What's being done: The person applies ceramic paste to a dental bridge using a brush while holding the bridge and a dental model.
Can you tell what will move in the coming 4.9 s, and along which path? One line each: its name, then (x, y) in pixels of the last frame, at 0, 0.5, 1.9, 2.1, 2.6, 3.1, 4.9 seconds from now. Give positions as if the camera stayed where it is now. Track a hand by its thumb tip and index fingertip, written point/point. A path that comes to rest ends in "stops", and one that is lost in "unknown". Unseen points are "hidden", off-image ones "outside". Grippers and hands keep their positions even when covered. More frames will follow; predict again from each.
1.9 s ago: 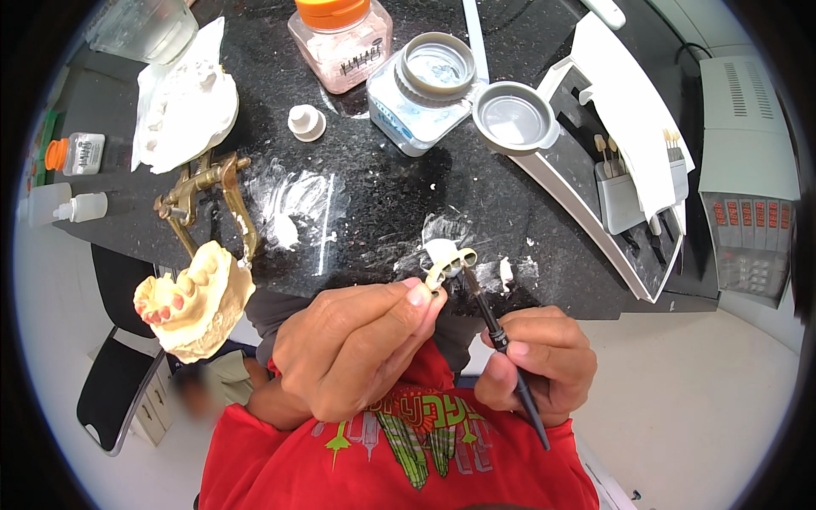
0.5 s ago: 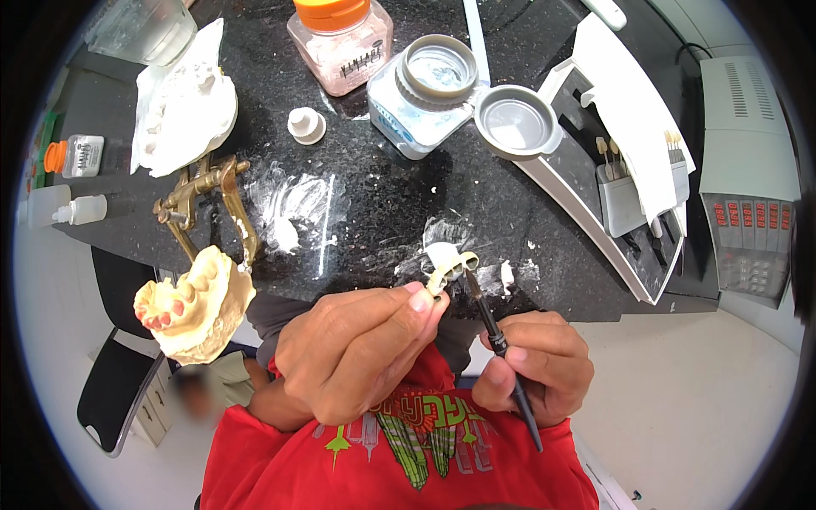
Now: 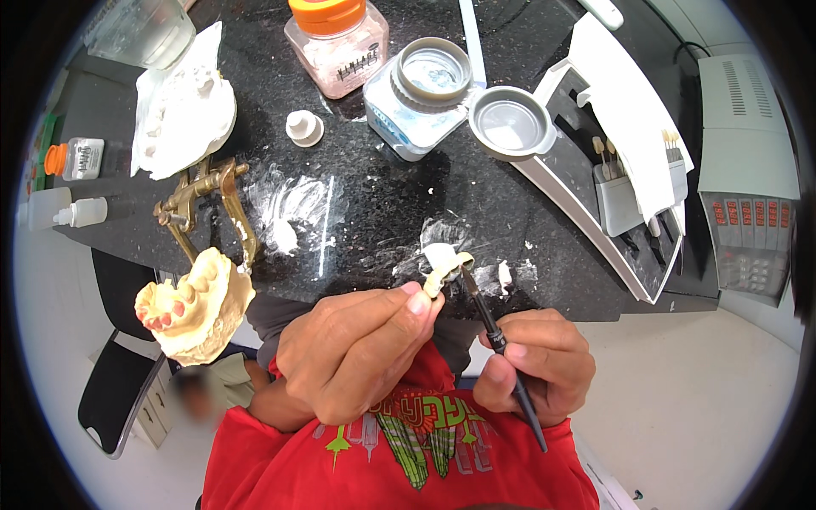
dark-handled ceramic brush: (502, 351) (504, 351) (577, 347) (575, 349) (573, 349) (517, 356) (513, 353)
right hand: (468, 352)/(511, 342) (471, 351)/(511, 342) (541, 325)/(568, 319) (539, 325)/(565, 321) (544, 338)/(574, 325) (485, 359)/(520, 346) (483, 357)/(512, 344)

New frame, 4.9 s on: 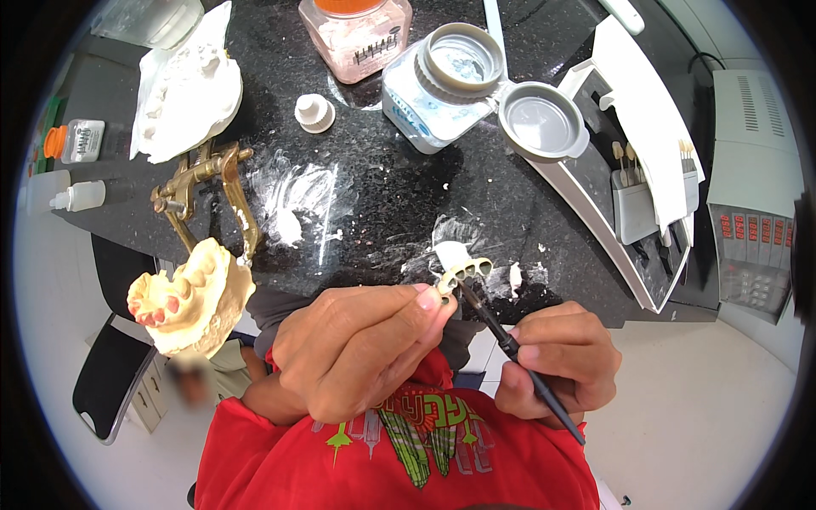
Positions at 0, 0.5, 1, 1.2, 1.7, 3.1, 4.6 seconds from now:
dark-handled ceramic brush: (518, 357) (518, 357) (520, 356) (526, 356) (578, 356) (575, 352) (599, 343)
right hand: (486, 359)/(518, 348) (487, 358)/(516, 347) (485, 358)/(517, 346) (491, 364)/(528, 350) (553, 349)/(571, 334) (538, 338)/(570, 327) (572, 334)/(586, 321)

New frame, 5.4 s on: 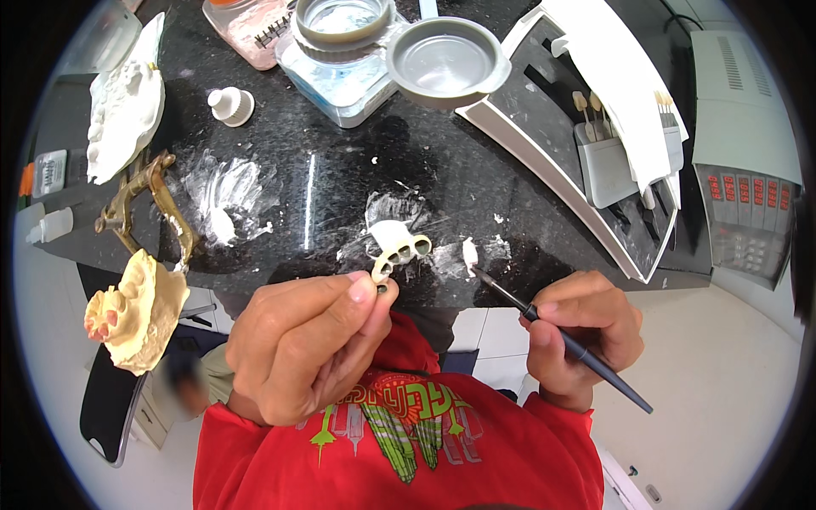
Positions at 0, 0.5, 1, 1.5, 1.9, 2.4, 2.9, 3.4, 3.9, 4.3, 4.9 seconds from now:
cream dental bridge framework: (396, 255) (400, 251) (406, 251) (405, 250) (405, 250) (404, 249) (404, 250) (415, 250) (448, 265) (460, 269) (451, 271)
dark-handled ceramic brush: (560, 335) (521, 350) (483, 341) (482, 341) (483, 340) (485, 340) (484, 341) (705, 344) hidden hidden hidden
left hand: (382, 283)/(370, 279) (374, 282)/(372, 289) (379, 284)/(374, 290) (387, 283)/(374, 286) (389, 286)/(372, 283) (385, 285)/(376, 286) (385, 287)/(372, 285) (395, 274)/(376, 289) (408, 302)/(410, 282) (420, 303)/(426, 284) (413, 295)/(413, 276)
right hand: (519, 317)/(544, 305) (483, 358)/(507, 348) (451, 346)/(480, 332) (451, 345)/(480, 332) (453, 345)/(481, 335) (454, 347)/(480, 336) (456, 351)/(489, 343) (696, 430)/(734, 306) unknown

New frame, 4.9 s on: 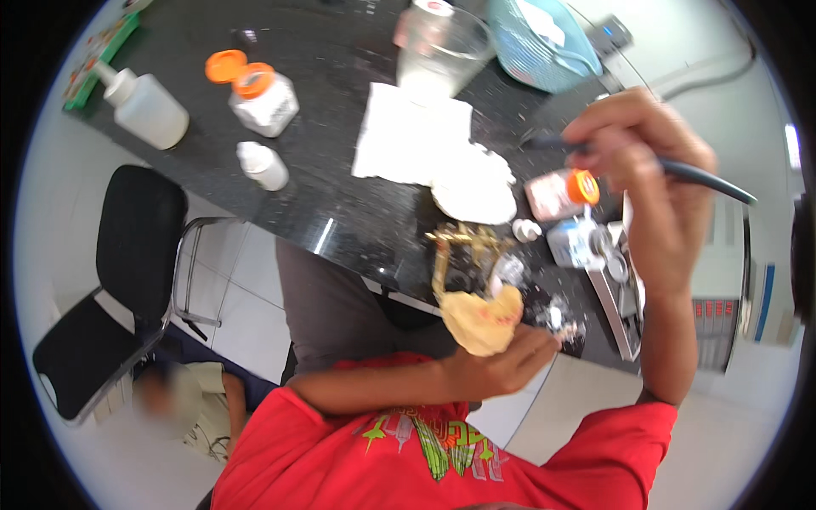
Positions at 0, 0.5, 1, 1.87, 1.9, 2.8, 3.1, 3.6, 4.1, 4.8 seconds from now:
cream dental bridge framework: (565, 333) (550, 323) (539, 322) (543, 322) (543, 321) (548, 323) (546, 322) stops
dark-handled ceramic brush: (641, 161) (623, 370) (601, 371) (581, 366) (581, 366) (580, 366) (579, 365) (581, 365) (585, 363) (602, 371)
left hand: (535, 347)/(550, 333) (531, 333)/(539, 331) (522, 334)/(537, 331) stops
right hand: (609, 139)/(578, 131) (608, 360)/(609, 352) (576, 356)/(588, 354) (558, 364)/(582, 351) (558, 363)/(581, 350) (557, 361)/(578, 349) (556, 361)/(577, 349) (558, 361)/(577, 349) (564, 362)/(583, 349) (578, 359)/(593, 352)

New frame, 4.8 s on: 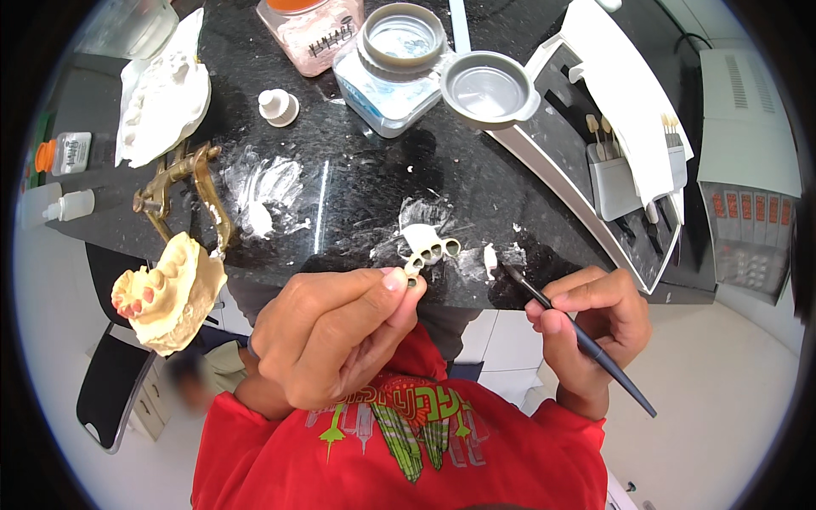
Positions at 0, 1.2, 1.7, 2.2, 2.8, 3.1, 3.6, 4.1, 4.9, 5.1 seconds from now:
dark-handled ceramic brush: (579, 335) (516, 351) (514, 345) (514, 344) (519, 345) (563, 345) (576, 337) (568, 337) (507, 347) (508, 346)
right hand: (535, 309)/(559, 299) (472, 348)/(495, 322) (467, 334)/(488, 311) (468, 334)/(486, 312) (472, 334)/(490, 311) (514, 337)/(539, 313) (525, 312)/(547, 300) (516, 318)/(547, 302) (469, 329)/(486, 318) (469, 332)/(486, 318)

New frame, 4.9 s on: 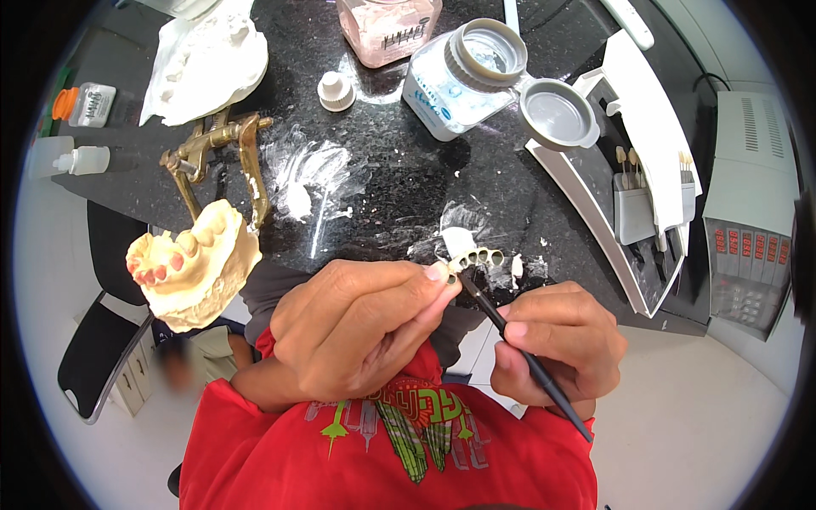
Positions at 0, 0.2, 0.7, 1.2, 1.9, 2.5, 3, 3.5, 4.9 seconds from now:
dark-handled ceramic brush: (525, 353) (527, 353) (522, 352) (583, 347) (581, 349) (581, 353) (529, 354) (531, 351) (575, 349)
right hand: (487, 335)/(511, 324) (488, 337)/(512, 323) (484, 338)/(509, 324) (548, 327)/(565, 314) (546, 322)/(562, 315) (537, 355)/(570, 333) (497, 344)/(523, 339) (496, 346)/(526, 338) (538, 343)/(560, 330)

